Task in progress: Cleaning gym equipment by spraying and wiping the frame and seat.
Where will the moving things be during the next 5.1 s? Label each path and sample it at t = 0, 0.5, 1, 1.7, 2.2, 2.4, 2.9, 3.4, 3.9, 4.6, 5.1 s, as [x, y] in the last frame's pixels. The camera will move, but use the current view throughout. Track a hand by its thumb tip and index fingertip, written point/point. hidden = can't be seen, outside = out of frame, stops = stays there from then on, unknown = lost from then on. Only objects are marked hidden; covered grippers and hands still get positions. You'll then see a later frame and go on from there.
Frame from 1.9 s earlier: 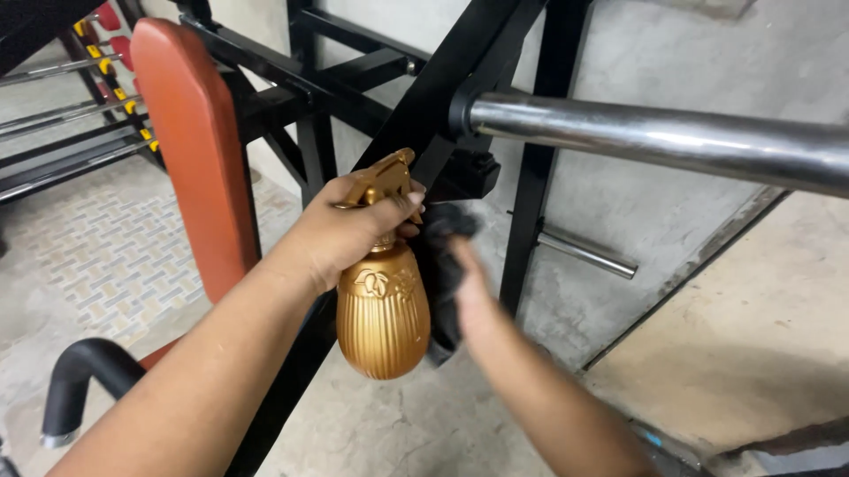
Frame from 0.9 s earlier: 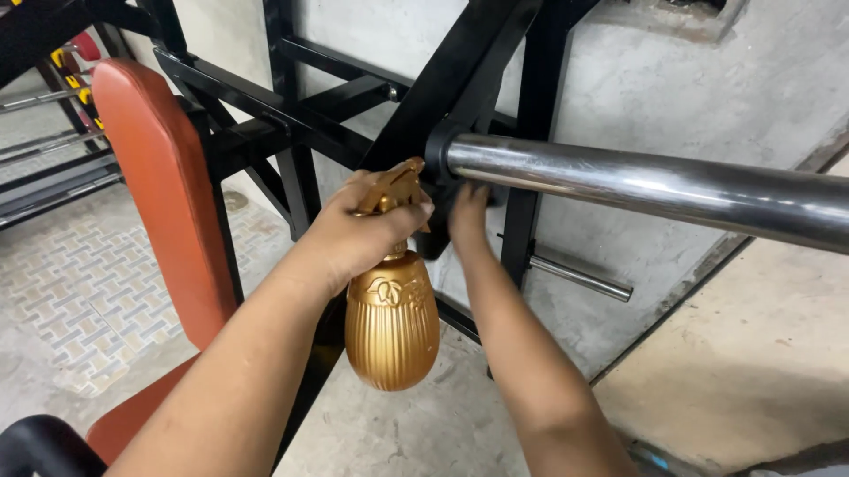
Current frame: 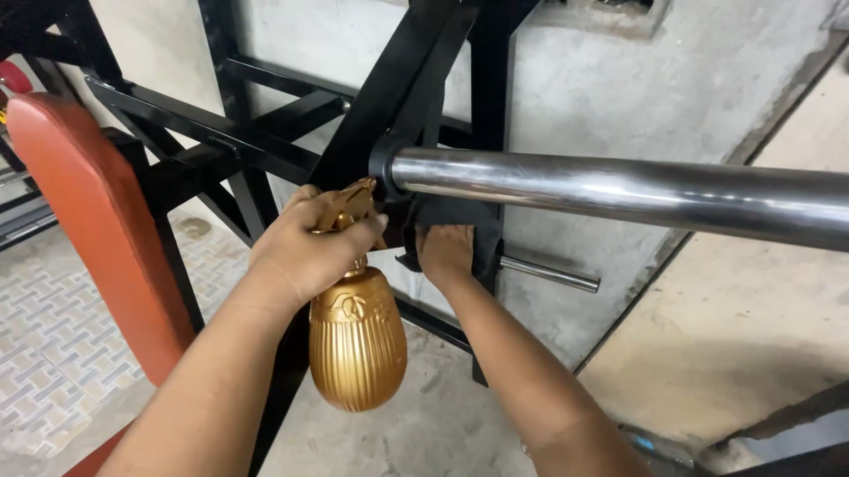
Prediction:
gold spray bottle: [356, 310] [343, 311] [338, 325] [333, 327] [339, 323] [342, 317] [336, 326] [333, 332] [351, 352] [358, 360] [515, 344]
dark gray cleaning cloth: [458, 228] [444, 263] [484, 199] [518, 218] [588, 226] [714, 204] [407, 208] [638, 211] [445, 195] [560, 216] [765, 250]
left hand: [381, 222]/[360, 209] [361, 227]/[340, 206] [357, 237]/[343, 205] [356, 241]/[342, 212] [357, 236]/[337, 214] [362, 232]/[344, 214] [356, 241]/[326, 206] [369, 254]/[343, 219] [373, 268]/[360, 234] [401, 281]/[375, 243] [579, 282]/[563, 253]
right hand: [418, 229]/[433, 221] [408, 292]/[420, 265] [403, 215]/[396, 165] [440, 228]/[471, 159] [523, 201]/[591, 146] [681, 189]/[806, 138] [408, 258]/[423, 214] [568, 157]/[647, 118] [421, 227]/[388, 185] [525, 241]/[549, 165] [732, 256]/[832, 244]

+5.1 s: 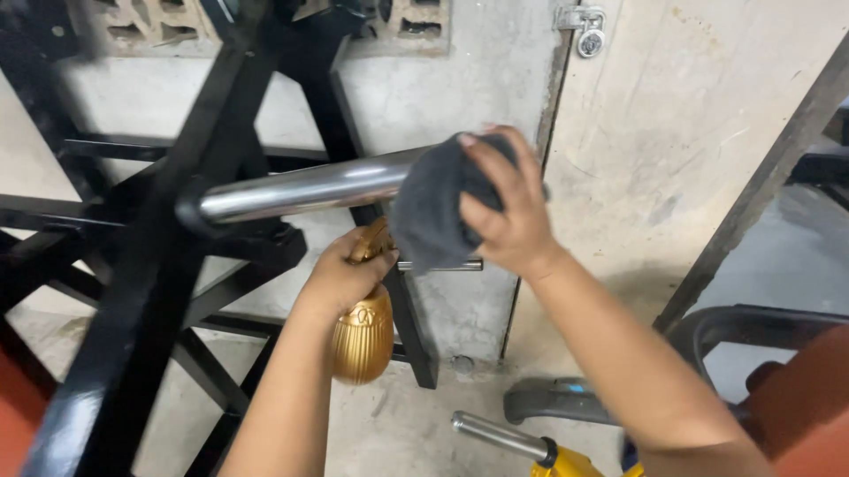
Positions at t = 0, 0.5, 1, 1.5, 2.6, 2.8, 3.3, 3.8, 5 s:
gold spray bottle: [362, 318] [371, 291] [344, 237] [367, 205] [324, 168] [313, 196] [311, 211] [307, 205] [358, 248]
dark gray cleaning cloth: [448, 201] [453, 221] [432, 168] [430, 176] [353, 152] [317, 99] [346, 195] [312, 106] [335, 169]
left hand: [394, 256]/[386, 237] [388, 231]/[384, 217] [338, 167]/[346, 161] [375, 159]/[361, 150] [326, 121]/[297, 120] [303, 150]/[276, 146] [302, 175]/[269, 159] [295, 180]/[263, 158] [341, 228]/[317, 214]
right hand: [448, 210]/[461, 190] [443, 213]/[472, 171] [437, 171]/[443, 137] [440, 154]/[444, 137] [352, 140]/[353, 123] [309, 104]/[329, 79] [335, 211]/[328, 209] [297, 128]/[285, 121] [331, 172]/[342, 150]

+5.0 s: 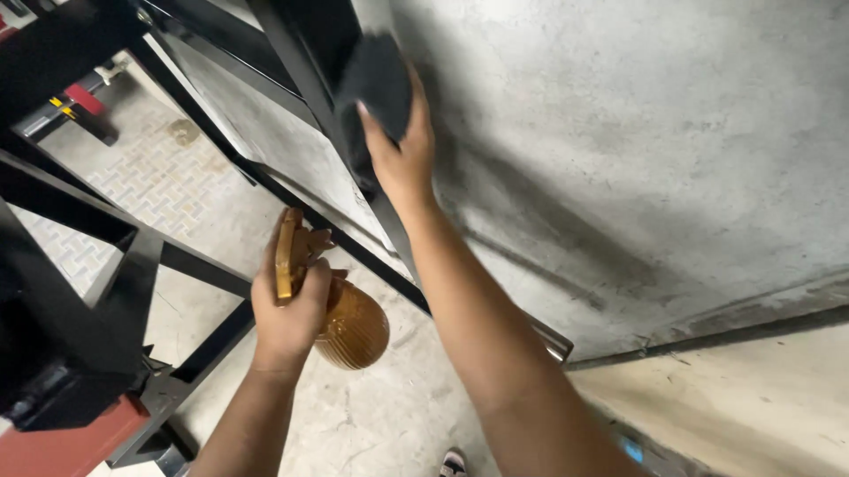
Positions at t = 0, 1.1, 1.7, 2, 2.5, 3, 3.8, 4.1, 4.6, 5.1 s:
gold spray bottle: [337, 307] [404, 377] [422, 382] [417, 385] [402, 371] [363, 353] [348, 362] [361, 363] [387, 360] [440, 352]
dark gray cleaning cloth: [374, 103] [520, 330] [552, 350] [573, 372] [518, 319] [412, 143] [440, 291] [445, 330] [472, 361] [494, 304]
left hand: [317, 260]/[290, 209] [403, 340]/[378, 281] [418, 354]/[398, 291] [415, 355]/[396, 296] [399, 350]/[374, 295] [356, 336]/[326, 292] [347, 356]/[319, 308] [358, 353]/[336, 308] [388, 354]/[373, 305] [439, 346]/[434, 292]
right hand: [362, 109]/[403, 62] [472, 300]/[474, 272] [546, 362]/[552, 317] [559, 323]/[557, 328] [484, 309]/[477, 283] [389, 164]/[388, 135] [413, 292]/[422, 276] [428, 338]/[427, 327] [459, 384]/[454, 373] [507, 309]/[514, 295]

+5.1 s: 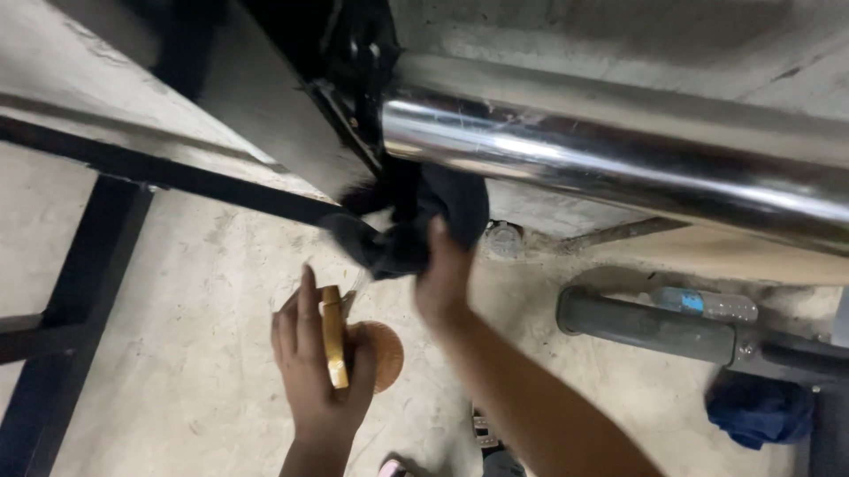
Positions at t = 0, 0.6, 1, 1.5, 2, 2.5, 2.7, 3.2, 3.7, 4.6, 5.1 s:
gold spray bottle: [361, 350] [269, 380] [257, 374] [200, 382] [225, 385] [267, 387] [282, 387] [299, 397] [326, 444] outside outside
dark gray cleaning cloth: [418, 219] [438, 261] [358, 265] [352, 197] [312, 159] [402, 195] [409, 200] [385, 244] [352, 217] [394, 420] outside
left hand: [359, 336]/[303, 270] [276, 367]/[214, 319] [258, 357]/[191, 322] [203, 368]/[123, 339] [230, 379]/[152, 347] [274, 378]/[208, 341] [294, 377]/[226, 339] [309, 378]/[239, 344] [328, 415]/[246, 388] outside outside
right hand: [437, 219]/[440, 191] [462, 240]/[453, 240] [382, 248]/[377, 237] [355, 222]/[327, 192] [291, 178]/[257, 150] [402, 226]/[385, 204] [414, 239]/[386, 225] [400, 257]/[374, 251] [402, 261]/[386, 234] [416, 383]/[381, 352] outside

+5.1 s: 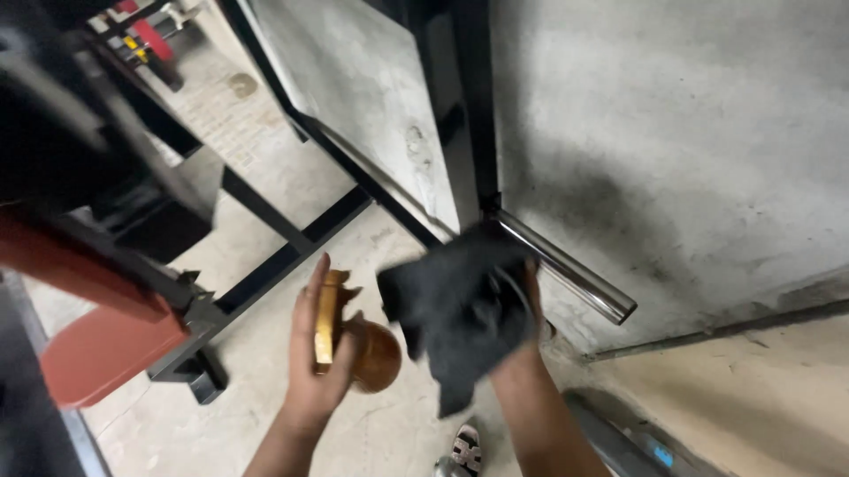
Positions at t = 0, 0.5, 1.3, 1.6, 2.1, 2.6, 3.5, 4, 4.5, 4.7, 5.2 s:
gold spray bottle: [357, 342] [216, 362] [171, 374] [152, 375] outside outside outside outside outside outside outside
dark gray cleaning cloth: [458, 311] [101, 115] [204, 199] [220, 201] [276, 266] outside outside outside outside outside outside
left hand: [350, 331]/[323, 257] [183, 330]/[129, 276] [126, 337]/[56, 291] [111, 340]/[25, 295] [22, 437]/outside outside outside outside outside outside outside
right hand: [526, 262]/[466, 251] [89, 169]/[77, 125] [192, 257]/[182, 227] [201, 262]/[198, 191] [274, 168]/[277, 150] outside outside outside outside outside outside

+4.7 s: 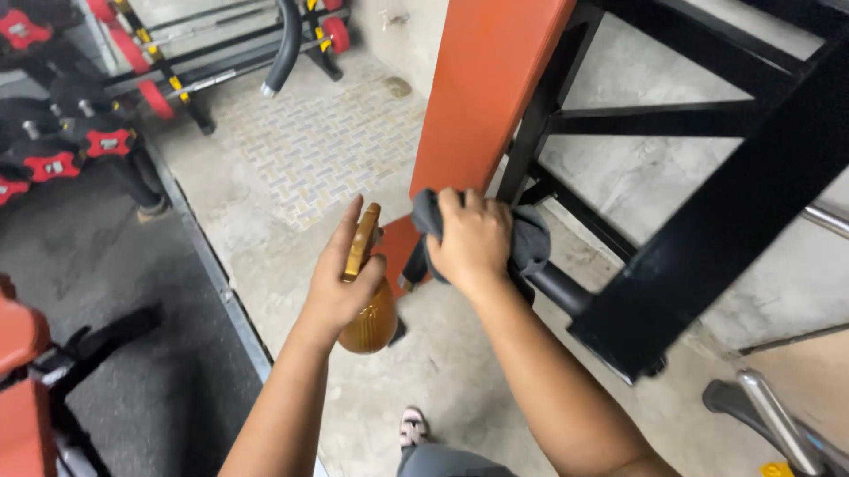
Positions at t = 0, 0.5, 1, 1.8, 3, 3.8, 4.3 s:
gold spray bottle: [366, 297] [355, 204] [366, 180] [347, 205] [338, 227] [361, 253] [350, 238]
dark gray cleaning cloth: [484, 236] [453, 242] [435, 261] [438, 237] [519, 260] [439, 283] [419, 286]
left hand: [376, 263]/[358, 197] [361, 172]/[348, 111] [386, 169]/[411, 114] [374, 204]/[406, 161] [361, 217]/[393, 165] [388, 246]/[422, 194] [378, 226]/[406, 174]
right hand: [435, 231]/[447, 202] [410, 228]/[427, 210] [407, 223]/[431, 220] [379, 242]/[399, 219] [518, 267]/[554, 239] [453, 265]/[465, 259] [470, 265]/[453, 253]

